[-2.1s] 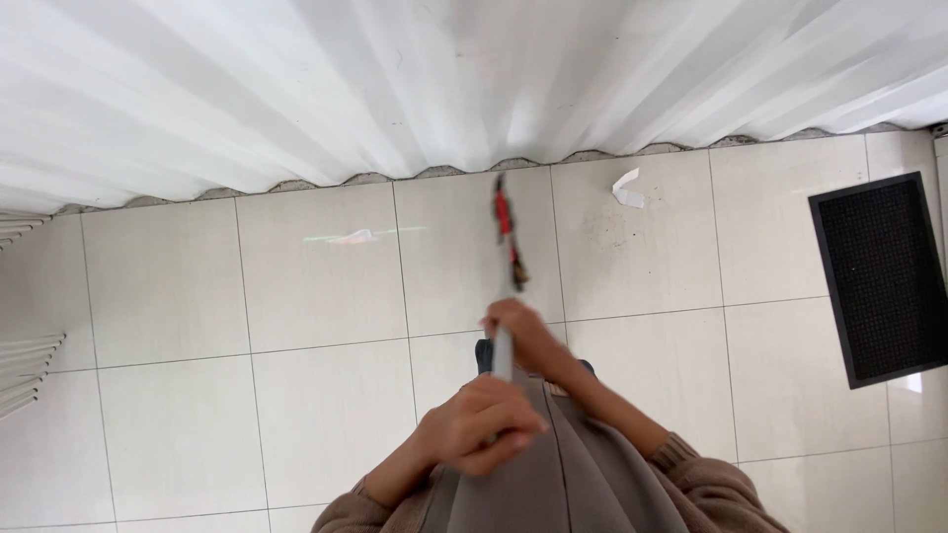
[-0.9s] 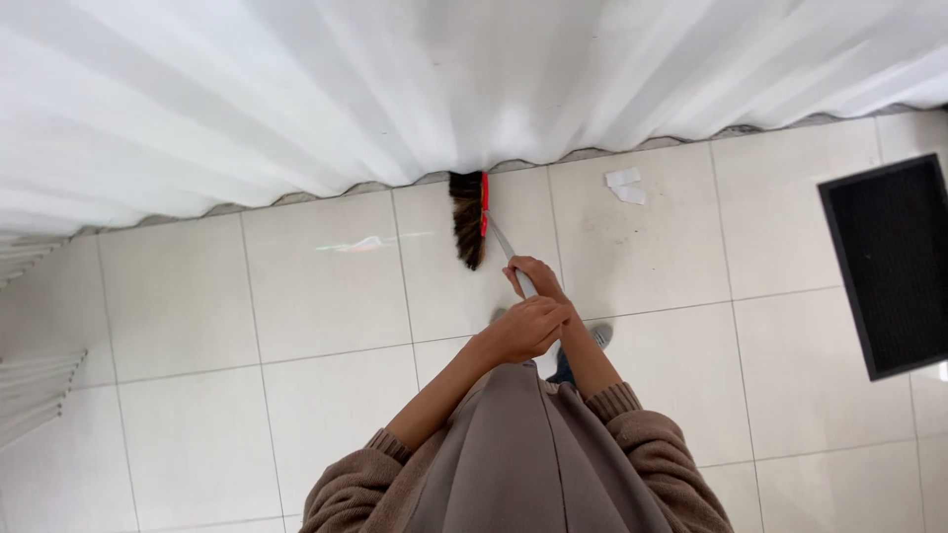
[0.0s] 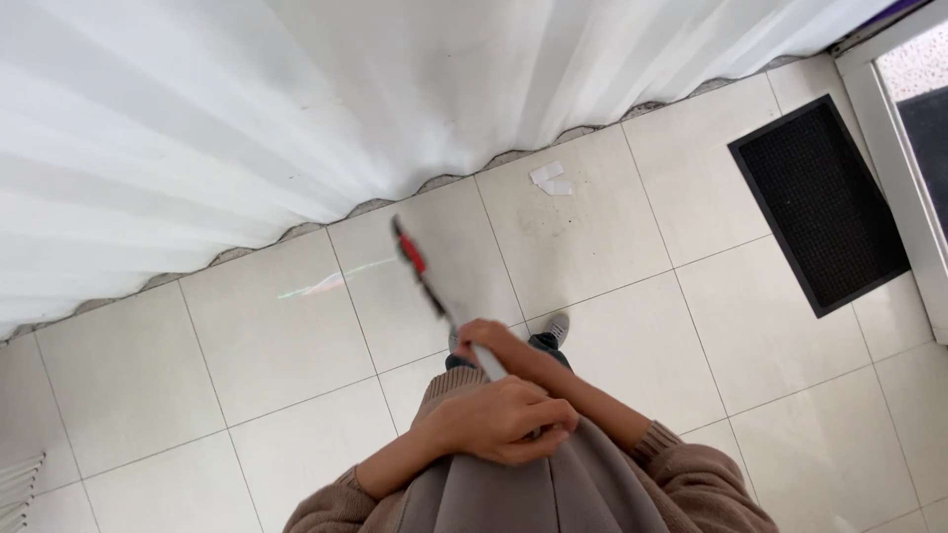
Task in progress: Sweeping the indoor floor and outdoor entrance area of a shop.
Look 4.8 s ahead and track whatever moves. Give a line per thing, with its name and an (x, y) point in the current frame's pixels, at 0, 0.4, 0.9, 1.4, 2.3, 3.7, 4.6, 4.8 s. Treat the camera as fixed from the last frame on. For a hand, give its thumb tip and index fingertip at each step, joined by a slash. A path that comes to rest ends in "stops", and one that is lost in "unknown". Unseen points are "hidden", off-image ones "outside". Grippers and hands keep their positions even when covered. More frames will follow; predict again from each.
broom with red head and grey handle: (419, 269) (452, 293) (593, 200) (742, 344) (786, 248) (875, 315) (892, 369) (866, 284)
left hand: (559, 434)/(564, 428) (563, 347)/(564, 353) (639, 309)/(643, 317) (648, 393)/(634, 404) (783, 373)/(733, 361) (849, 391)/(816, 365) (880, 440)/(864, 444) (889, 429)/(871, 429)
right hand: (461, 361)/(466, 357) (488, 327)/(502, 327) (568, 265)/(579, 264) (611, 358)/(613, 362) (668, 268)/(666, 282) (723, 291)/(720, 308) (775, 358)/(773, 374) (765, 323)/(768, 329)

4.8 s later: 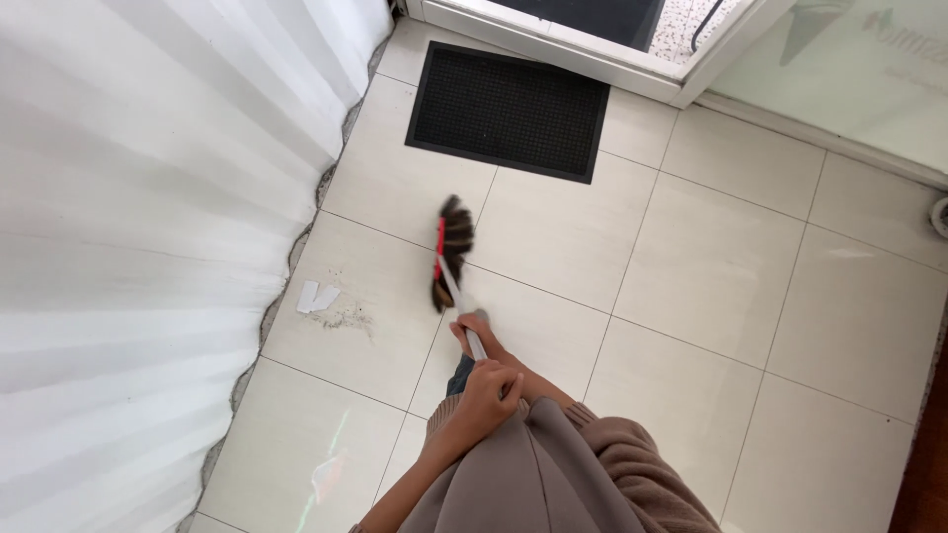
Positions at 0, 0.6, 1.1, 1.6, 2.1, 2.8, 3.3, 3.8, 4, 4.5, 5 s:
broom with red head and grey handle: (444, 258) (582, 271) (643, 275) (483, 171) (437, 110) (471, 33) (463, 16) outside (521, 4) outside outside
white-framed glass door: (570, 27) (570, 27) (570, 27) (570, 27) (570, 27) (570, 27) (570, 27) outside outside outside outside
left hand: (519, 379)/(505, 396) (482, 329)/(464, 343) (561, 300)/(544, 301) (484, 269)/(468, 278) (481, 191)/(451, 211) (351, 51)/(365, 69) outside/(349, 0) (491, 2)/(503, 16) (557, 19)/(574, 26) outside outside
right hand: (450, 326)/(457, 327) (487, 303)/(494, 318) (568, 286)/(577, 298) (454, 240)/(465, 252) (424, 205)/(440, 207) (556, 12)/(555, 8) outside outside outside outside outside

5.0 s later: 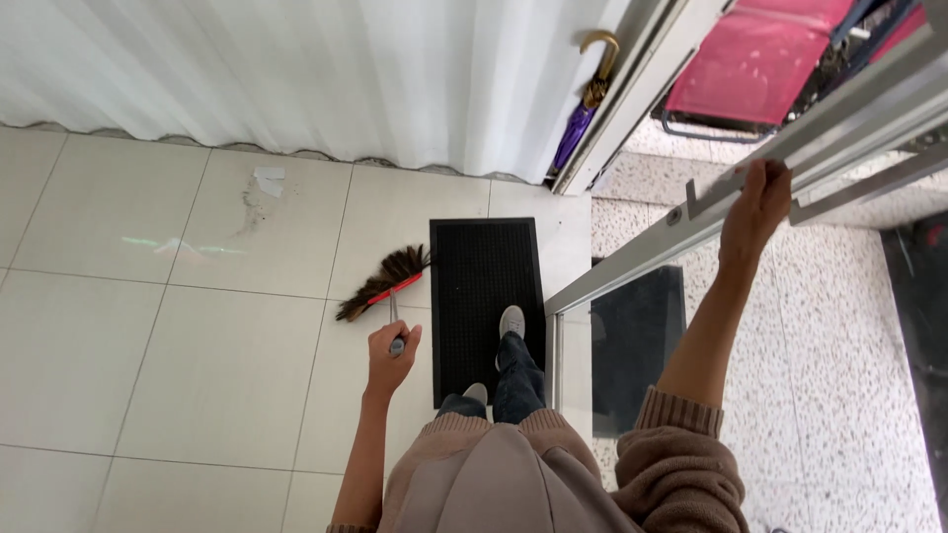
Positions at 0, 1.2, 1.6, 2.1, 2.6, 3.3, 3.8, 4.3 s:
broom with red head and grey handle: (391, 292) (386, 342) (376, 339) (334, 306) (327, 268) (301, 311) (345, 214) (268, 205)
white-framed glass door: (755, 341) outside outside (666, 488) (546, 399) stops
left hand: (419, 328)/(403, 347) (404, 400)/(394, 420) (382, 406)/(372, 426) (390, 399)/(375, 414) (380, 452)/(399, 439) (248, 462)/(245, 441) (263, 432)/(258, 441) (283, 368)/(287, 381)
right hand: (761, 166)/(746, 169) (796, 432)/(780, 437) (797, 429)/(807, 433) (541, 398)/(565, 402) (392, 403)/(396, 415) (465, 385)/(476, 386) (502, 226)/(505, 220) (465, 226)/(478, 235)

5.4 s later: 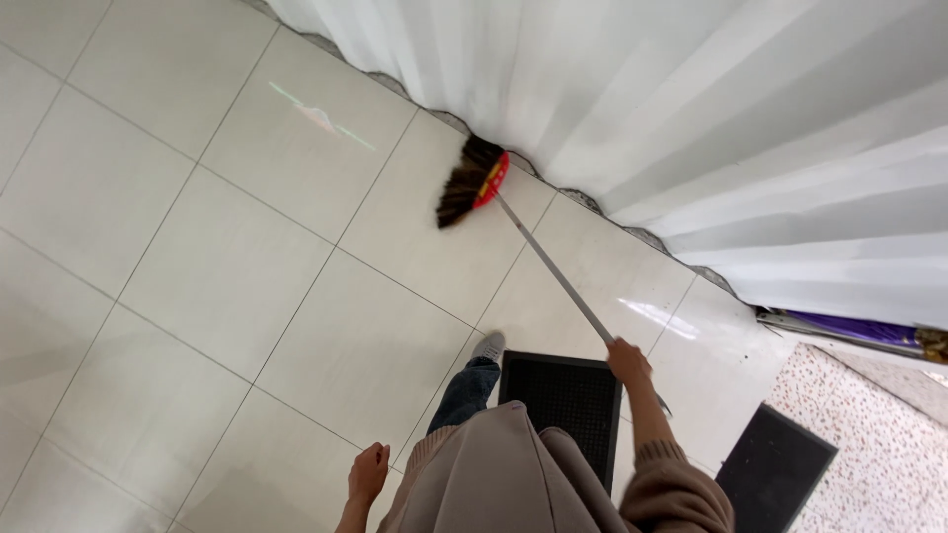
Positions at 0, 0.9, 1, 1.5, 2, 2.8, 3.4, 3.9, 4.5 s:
broom with red head and grey handle: (493, 188) (494, 247) (449, 237) (505, 259) (721, 350) (565, 318) outside (844, 501) (541, 288)
left hand: (387, 447)/(384, 463) (418, 400)/(414, 412) (418, 403)/(412, 417) (437, 465)/(435, 478) (511, 430)/(501, 435) (527, 427)/(516, 438) (504, 439)/(496, 452) (520, 420)/(510, 430) (509, 431)/(503, 446)
right hand: (612, 345)/(613, 352) (647, 476)/(652, 490) (606, 429)/(612, 427) (636, 405)/(627, 404) outside (707, 472)/(703, 469) outside outside (659, 426)/(664, 431)

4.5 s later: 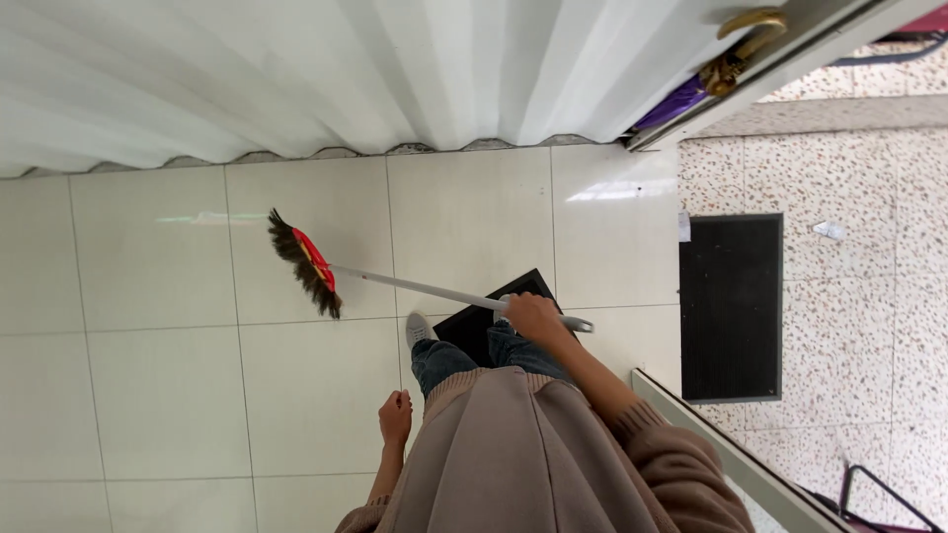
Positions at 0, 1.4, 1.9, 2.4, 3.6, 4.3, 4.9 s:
broom with red head and grey handle: (318, 262) (716, 291) (635, 342) (563, 386) (862, 255) (895, 209) (876, 162)
left hand: (405, 389)/(410, 405) (444, 214)/(438, 228) (553, 173)/(536, 178) (516, 197)/(498, 200) outside outside outside
right hand: (504, 309)/(518, 309) (733, 532)/outside unknown

